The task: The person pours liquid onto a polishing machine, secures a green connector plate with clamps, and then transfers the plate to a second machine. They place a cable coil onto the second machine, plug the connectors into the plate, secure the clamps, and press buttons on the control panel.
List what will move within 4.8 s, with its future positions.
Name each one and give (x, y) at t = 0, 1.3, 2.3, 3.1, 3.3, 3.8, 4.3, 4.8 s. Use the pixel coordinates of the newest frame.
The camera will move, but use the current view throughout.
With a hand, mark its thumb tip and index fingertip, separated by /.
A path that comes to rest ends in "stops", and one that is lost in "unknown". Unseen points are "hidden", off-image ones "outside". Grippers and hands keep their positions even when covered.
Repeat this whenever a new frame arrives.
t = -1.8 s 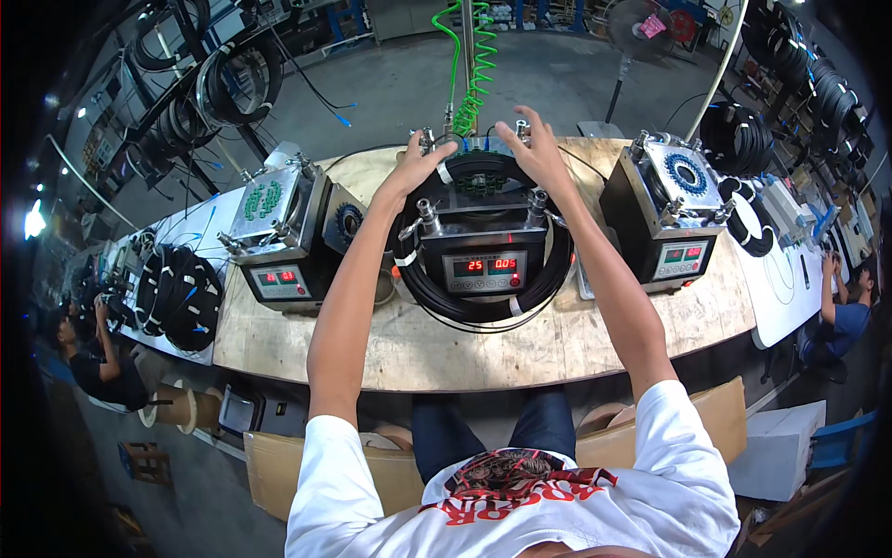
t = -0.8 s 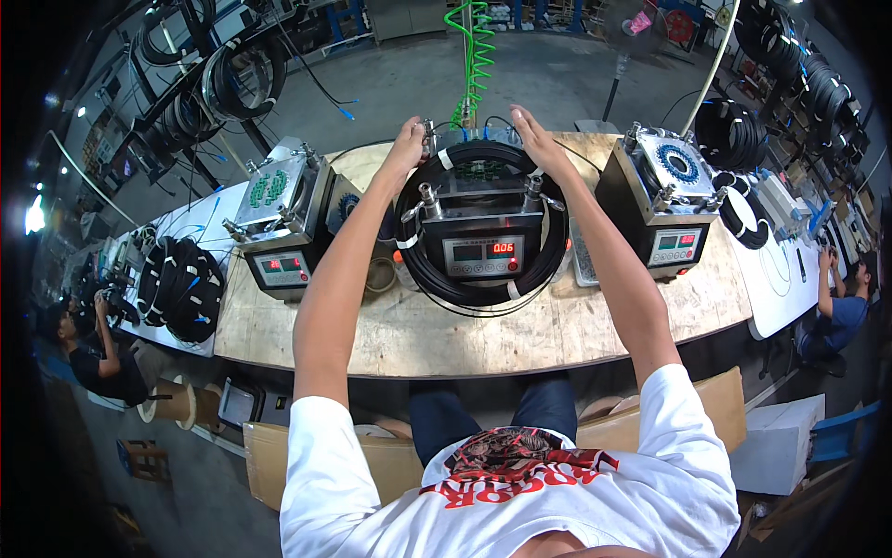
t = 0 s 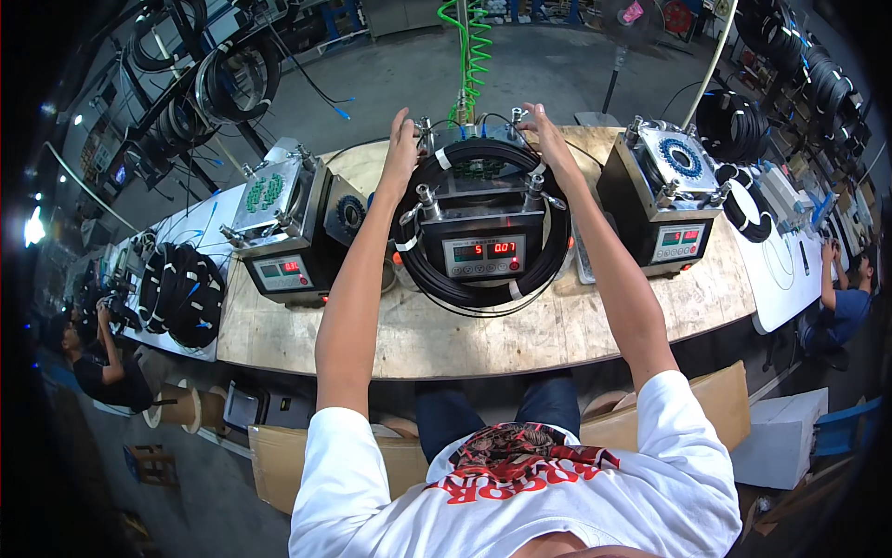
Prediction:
left hand: (406, 120)/(405, 111) (425, 116)/(412, 108) (423, 118)/(419, 112) (425, 118)/(418, 113) (419, 115)/(418, 111) (424, 118)/(419, 114) (415, 115)/(418, 113) (417, 116)/(416, 112)
right hand: (541, 104)/(525, 110) (521, 110)/(513, 106) (531, 107)/(522, 103) stops

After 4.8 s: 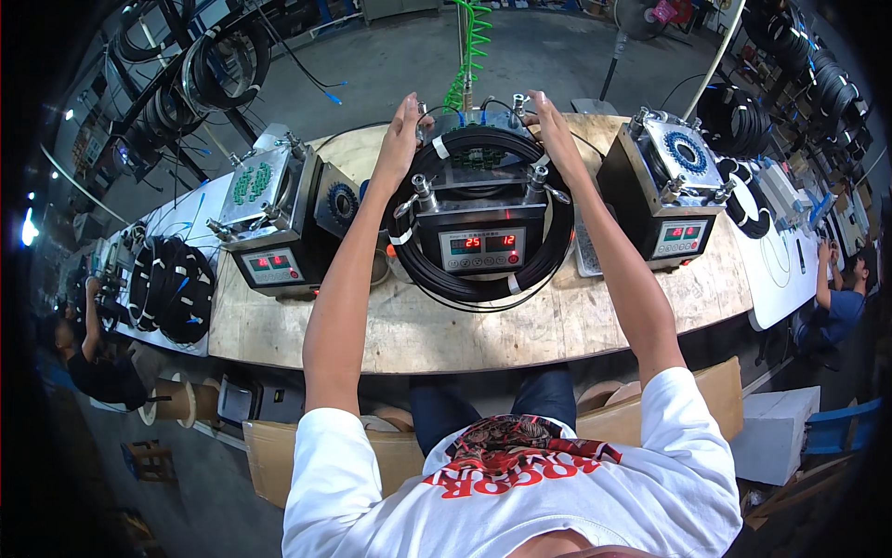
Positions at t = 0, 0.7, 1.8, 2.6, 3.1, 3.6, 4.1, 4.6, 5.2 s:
left hand: (415, 102)/(413, 97) (400, 100)/(408, 99) stops
right hand: (541, 96)/(529, 97) (552, 93)/(537, 97) (557, 94)/(532, 95) (558, 94)/(532, 99) (554, 94)/(527, 98) (554, 95)/(527, 103) (558, 97)/(529, 105) (552, 95)/(519, 109) (540, 98)/(520, 112)

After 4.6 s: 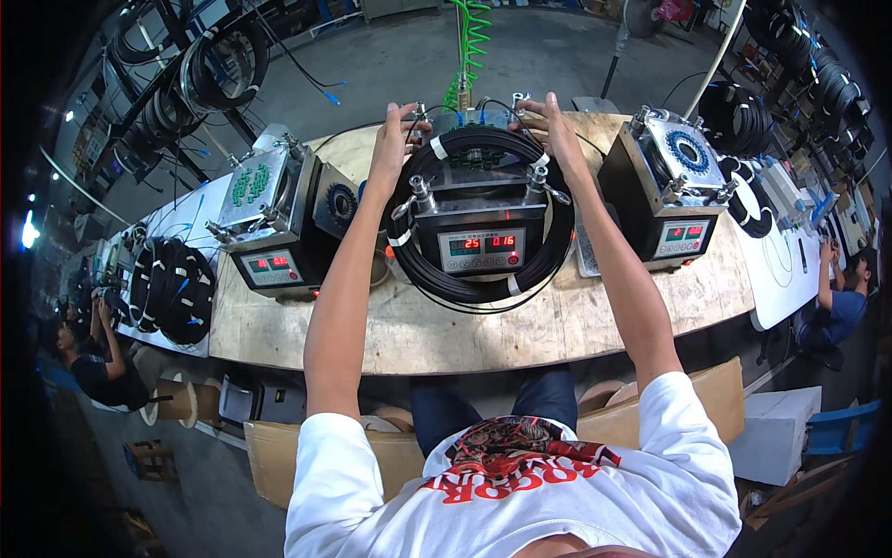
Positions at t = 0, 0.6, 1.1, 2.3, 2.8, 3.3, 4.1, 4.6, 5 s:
left hand: (393, 103)/(420, 109) (397, 101)/(411, 107) (396, 100)/(412, 106) (401, 100)/(414, 106) (403, 99)/(416, 105) (401, 100)/(417, 108) (399, 100)/(418, 109) (407, 100)/(424, 109) (418, 110)/(421, 108)
right hand: (551, 94)/(518, 108) (539, 97)/(519, 111) (538, 99)/(519, 112) (540, 99)/(519, 104) (539, 99)/(518, 106) (539, 98)/(520, 109) (540, 98)/(521, 103) (543, 97)/(523, 102) (521, 109)/(513, 103)

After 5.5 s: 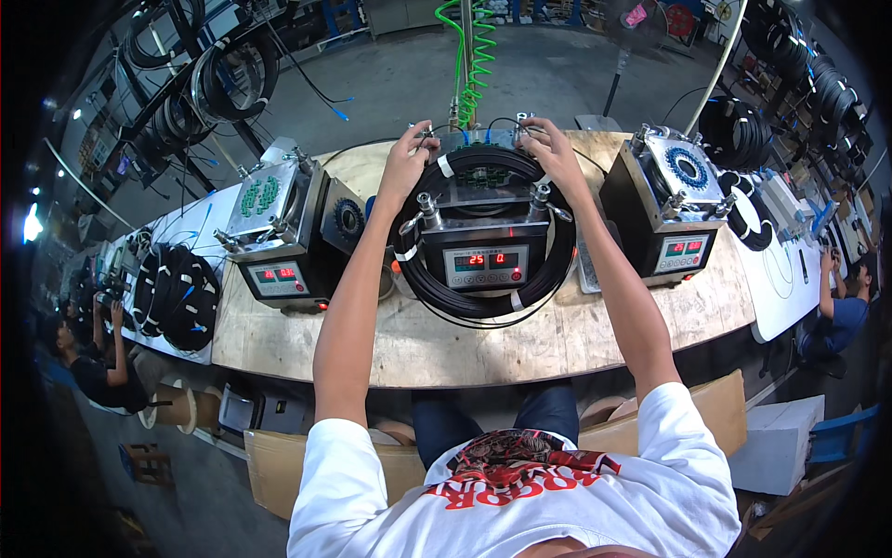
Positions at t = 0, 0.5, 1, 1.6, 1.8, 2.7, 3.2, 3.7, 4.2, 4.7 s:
left hand: (427, 151)/(433, 123) (427, 150)/(436, 120) (426, 152)/(436, 126) (429, 145)/(432, 123) (430, 142)/(431, 118) (430, 137)/(436, 121) (433, 129)/(444, 119) (435, 136)/(444, 123) (435, 156)/(446, 121) (434, 136)/(452, 131)
right hand: (524, 141)/(523, 126) (525, 137)/(529, 116) (521, 137)/(517, 122) (523, 135)/(520, 126) (532, 126)/(522, 121) (549, 118)/(530, 120) (548, 113)/(528, 116) (544, 113)/(525, 121) stops

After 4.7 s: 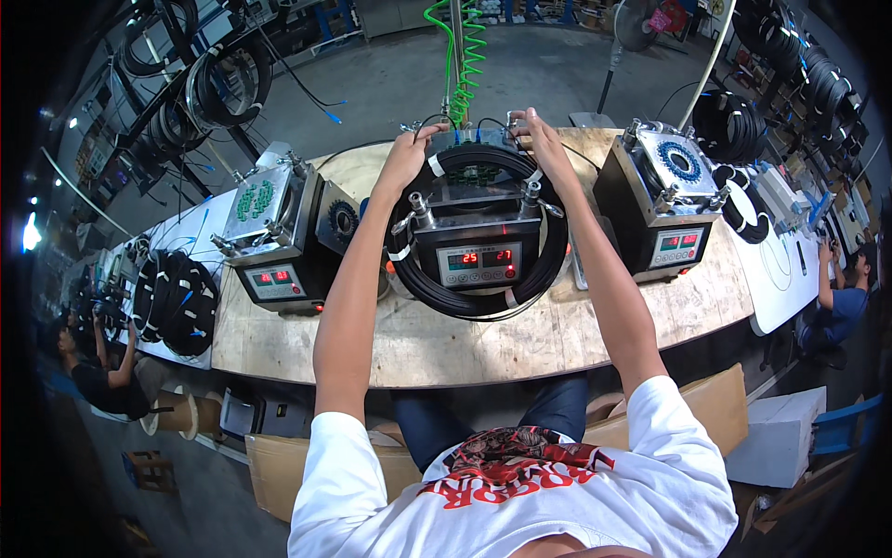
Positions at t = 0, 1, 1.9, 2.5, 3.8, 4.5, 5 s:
left hand: (430, 137)/(448, 131) (428, 156)/(440, 128) (431, 140)/(435, 119) (414, 117)/(422, 117) (418, 121)/(429, 128) (421, 125)/(426, 133) (424, 128)/(425, 134)
right hand: (534, 111)/(514, 120) (512, 126)/(508, 122) (531, 108)/(515, 114) (546, 107)/(531, 108) (545, 112)/(533, 117) (527, 112)/(520, 116) (503, 117)/(519, 104)

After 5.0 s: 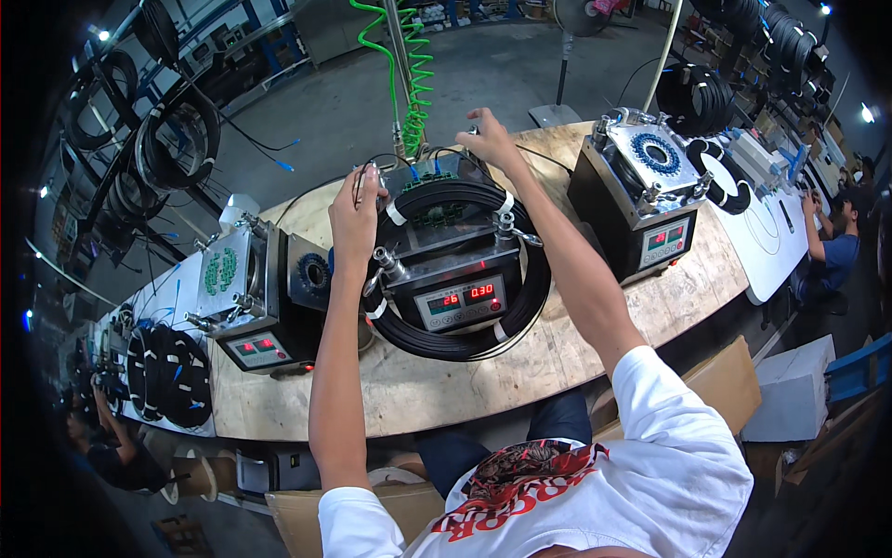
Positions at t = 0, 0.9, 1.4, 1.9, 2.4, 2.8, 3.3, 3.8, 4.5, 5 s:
left hand: (372, 170)/(376, 174) (333, 160)/(339, 162) (366, 147)/(376, 161) (372, 143)/(387, 148) (347, 167)/(370, 170) (377, 277)/(371, 261) (385, 276)/(374, 276) (409, 267)/(398, 285) (417, 286)/(356, 242) (414, 285)/(358, 235)
right hand: (457, 136)/(472, 118) (489, 182)/(490, 143) (492, 189)/(498, 152) (492, 189)/(499, 153) (495, 188)/(497, 159) (509, 196)/(503, 166) (514, 202)/(506, 172) (514, 205)/(507, 176) (528, 226)/(547, 235) (510, 241)/(534, 208)

